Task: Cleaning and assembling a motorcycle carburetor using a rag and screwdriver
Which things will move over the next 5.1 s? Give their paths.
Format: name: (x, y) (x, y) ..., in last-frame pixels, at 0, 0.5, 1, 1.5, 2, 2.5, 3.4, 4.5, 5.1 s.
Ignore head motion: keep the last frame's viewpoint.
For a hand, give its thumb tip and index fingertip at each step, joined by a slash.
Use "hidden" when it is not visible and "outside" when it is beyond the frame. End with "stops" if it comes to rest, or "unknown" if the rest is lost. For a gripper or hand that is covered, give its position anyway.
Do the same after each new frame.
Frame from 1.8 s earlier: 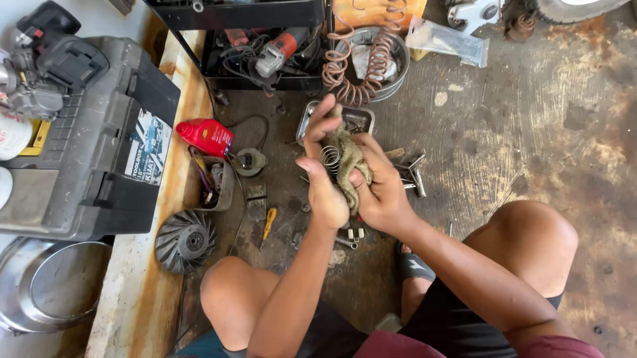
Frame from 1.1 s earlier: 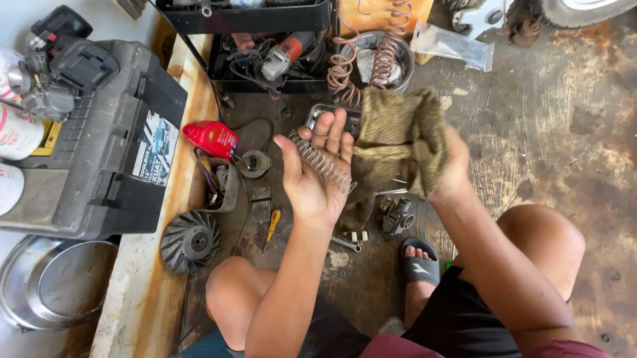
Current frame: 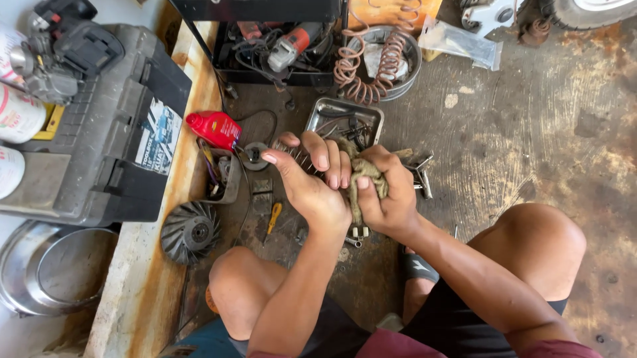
silver coil spring: (304, 159) (316, 171) (318, 162) (332, 157) (324, 148) (349, 153) (306, 141) hidden (292, 151)
olive-green rag: (364, 179) (371, 199) (368, 186) (371, 185) (399, 161) (413, 150) (370, 203) (359, 216) (382, 208)
left hand: (262, 159)/(293, 143) (271, 166)/(306, 152) (267, 156)/(299, 141) (300, 152)/(331, 145) (282, 143)/(324, 126) (334, 145)/(363, 118) (270, 126)/(283, 106) (314, 136)/(329, 130) (261, 134)/(281, 119)
right hand: (363, 178)/(361, 165) (366, 148)/(355, 159) (375, 174)/(354, 146) (355, 175)/(357, 172) (437, 113)/(397, 117) (437, 147)/(447, 113) (364, 190)/(344, 167) (358, 208)/(360, 195) (383, 190)/(358, 157)

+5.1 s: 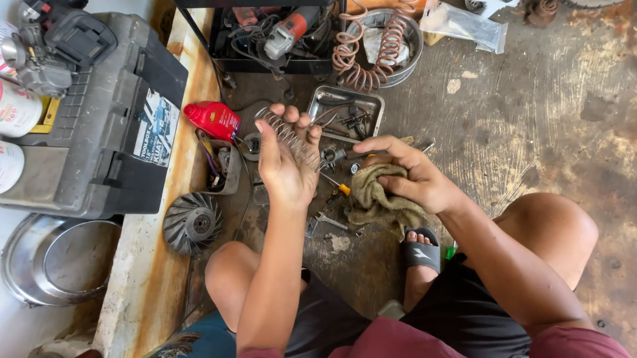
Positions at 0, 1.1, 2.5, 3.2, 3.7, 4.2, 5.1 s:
silver coil spring: (291, 140) (347, 144) (322, 129) (339, 154) (338, 161) (339, 174) (316, 162)
olive-green rag: (382, 199) (368, 194) (370, 183) (359, 205) (352, 210) (346, 215) (359, 210)
left hand: (258, 123)/(279, 107) (324, 143)/(330, 115) (309, 139)/(302, 102) (328, 136)/(331, 115) (313, 139)/(338, 146) (283, 136)/(316, 143) (254, 154)/(293, 133)
right hand: (383, 180)/(358, 146) (356, 171)/(356, 155) (361, 171)/(362, 150) (357, 185)/(339, 153) (353, 193)/(360, 186) (349, 195)/(335, 181) (340, 190)/(332, 168)

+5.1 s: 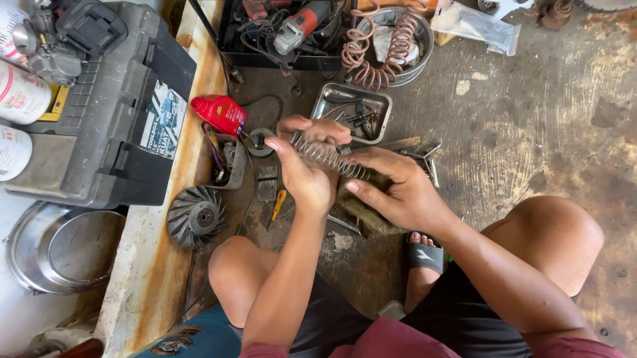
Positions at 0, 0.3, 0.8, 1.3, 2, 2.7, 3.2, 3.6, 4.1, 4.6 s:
silver coil spring: (328, 157) (343, 149) (365, 147) (374, 159) (384, 156) (378, 150) (371, 150) (361, 151) (351, 152) (354, 155)
olive-green rag: (370, 207) (379, 191) (381, 186) (387, 192) (388, 188) (403, 177) (403, 168) (389, 164) (385, 163) (389, 167)
left hand: (267, 148)/(306, 127) (309, 136)/(324, 117) (355, 146)/(355, 130) (369, 173)/(372, 149) (379, 167)/(373, 157) (364, 162)/(356, 150) (372, 155)/(375, 126) (354, 137)/(365, 133) (342, 129)/(355, 135) (351, 135)/(352, 141)
right hand: (351, 187)/(345, 164) (360, 175)/(361, 142) (379, 168)/(367, 150) (385, 173)/(367, 178) (377, 162)/(372, 163) (395, 159)/(392, 153) (386, 152)/(396, 136) (370, 156)/(371, 139) (368, 160)/(368, 130) (397, 152)/(375, 137)

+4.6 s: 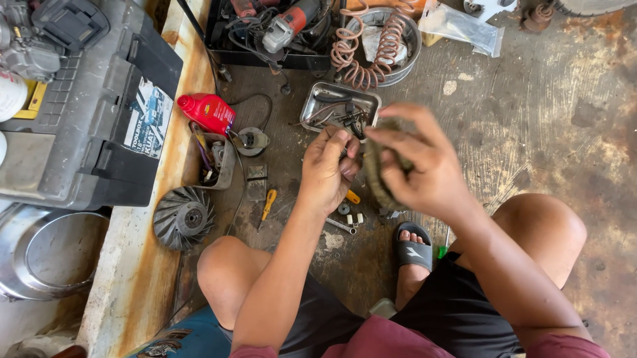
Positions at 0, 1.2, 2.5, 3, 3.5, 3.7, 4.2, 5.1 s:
silver coil spring: (345, 152) (353, 161) (331, 152) (362, 160) (346, 163) (339, 165) (357, 166) (383, 167)
olive-green rag: (381, 164) (381, 188) (433, 142) (480, 146) (502, 126) (509, 125) (457, 163) (457, 163)
left hand: (343, 132)/(344, 138) (339, 132)/(348, 150) (323, 134)/(326, 121) (362, 149)/(364, 130) (348, 146)/(353, 128) (335, 142)/(342, 136) (369, 175)/(369, 151) (367, 162)/(365, 163)
right hand: (389, 149)/(368, 134) (353, 174)/(354, 157) (461, 86)/(459, 84) (545, 85)/(530, 77) (579, 80)/(565, 72) (549, 81)/(534, 73) (382, 177)/(371, 145) (367, 164)/(364, 145)

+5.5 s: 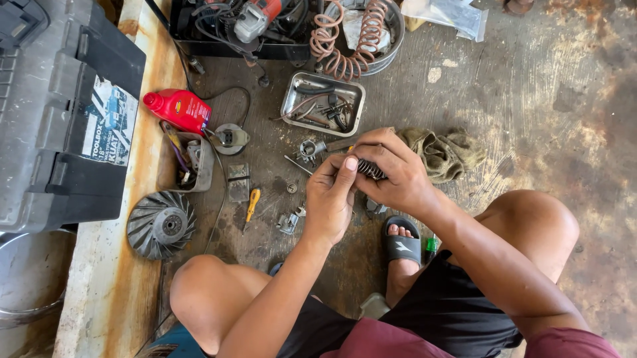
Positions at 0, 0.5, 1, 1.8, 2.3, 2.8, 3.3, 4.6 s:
silver coil spring: (369, 168) (382, 161) hidden hidden hidden (342, 134) (352, 99) (339, 133)
silver carburetor body: (311, 151) (311, 151) (311, 151) (311, 151) (311, 151) (306, 139) (330, 73) (247, 220)
left hand: (353, 162)/(358, 171) (339, 153)/(349, 155) (267, 134)/(280, 136) (305, 144)/(314, 149) (304, 151)/(301, 155) (317, 156)/(297, 156) (295, 128)/(296, 123) (301, 159)/(305, 147)
right hand: (353, 160)/(353, 153) (363, 154)/(365, 153) (384, 146)/(373, 158) (358, 134)/(350, 148) (343, 143)/(336, 124) (345, 138)/(340, 129) (351, 129)/(351, 105) (327, 172)/(323, 150)

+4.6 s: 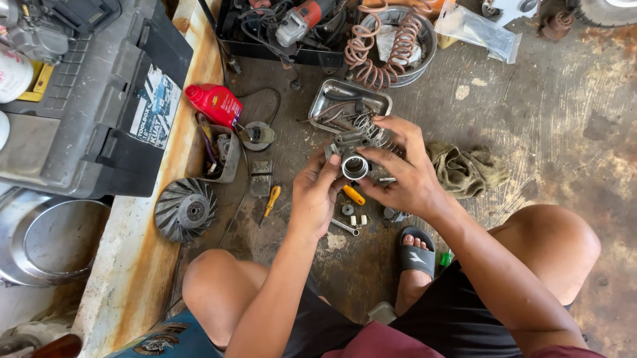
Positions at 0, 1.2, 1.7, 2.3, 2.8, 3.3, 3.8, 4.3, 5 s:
silver coil spring: (376, 134) (367, 167) (358, 153) (350, 147) (313, 147) (311, 148) (313, 153) (295, 148) (293, 145)
silver carburetor body: (351, 157) (334, 142) (341, 156) (331, 168) (303, 170) (288, 166) (293, 158) (293, 153) (293, 161)
round metal carburetor cap: (360, 169) (360, 169) (360, 169) (360, 169) (360, 169) (360, 169) (360, 163) (340, 140) (350, 135)
left hand: (335, 157)/(338, 146) (328, 156)/(333, 153) (335, 153)/(311, 144) (315, 158)/(326, 153) (290, 156)/(298, 164) (285, 157)/(292, 163) (287, 157)/(293, 165) (280, 153)/(286, 160) (275, 157)/(291, 153)
right hand: (359, 171)/(360, 149) (359, 170)/(363, 153) (363, 163)/(356, 128) (353, 169)/(366, 112) (362, 169)/(361, 164) (354, 200)/(355, 196) (355, 171)/(366, 158) (341, 153)/(360, 122) (355, 148)/(376, 111)

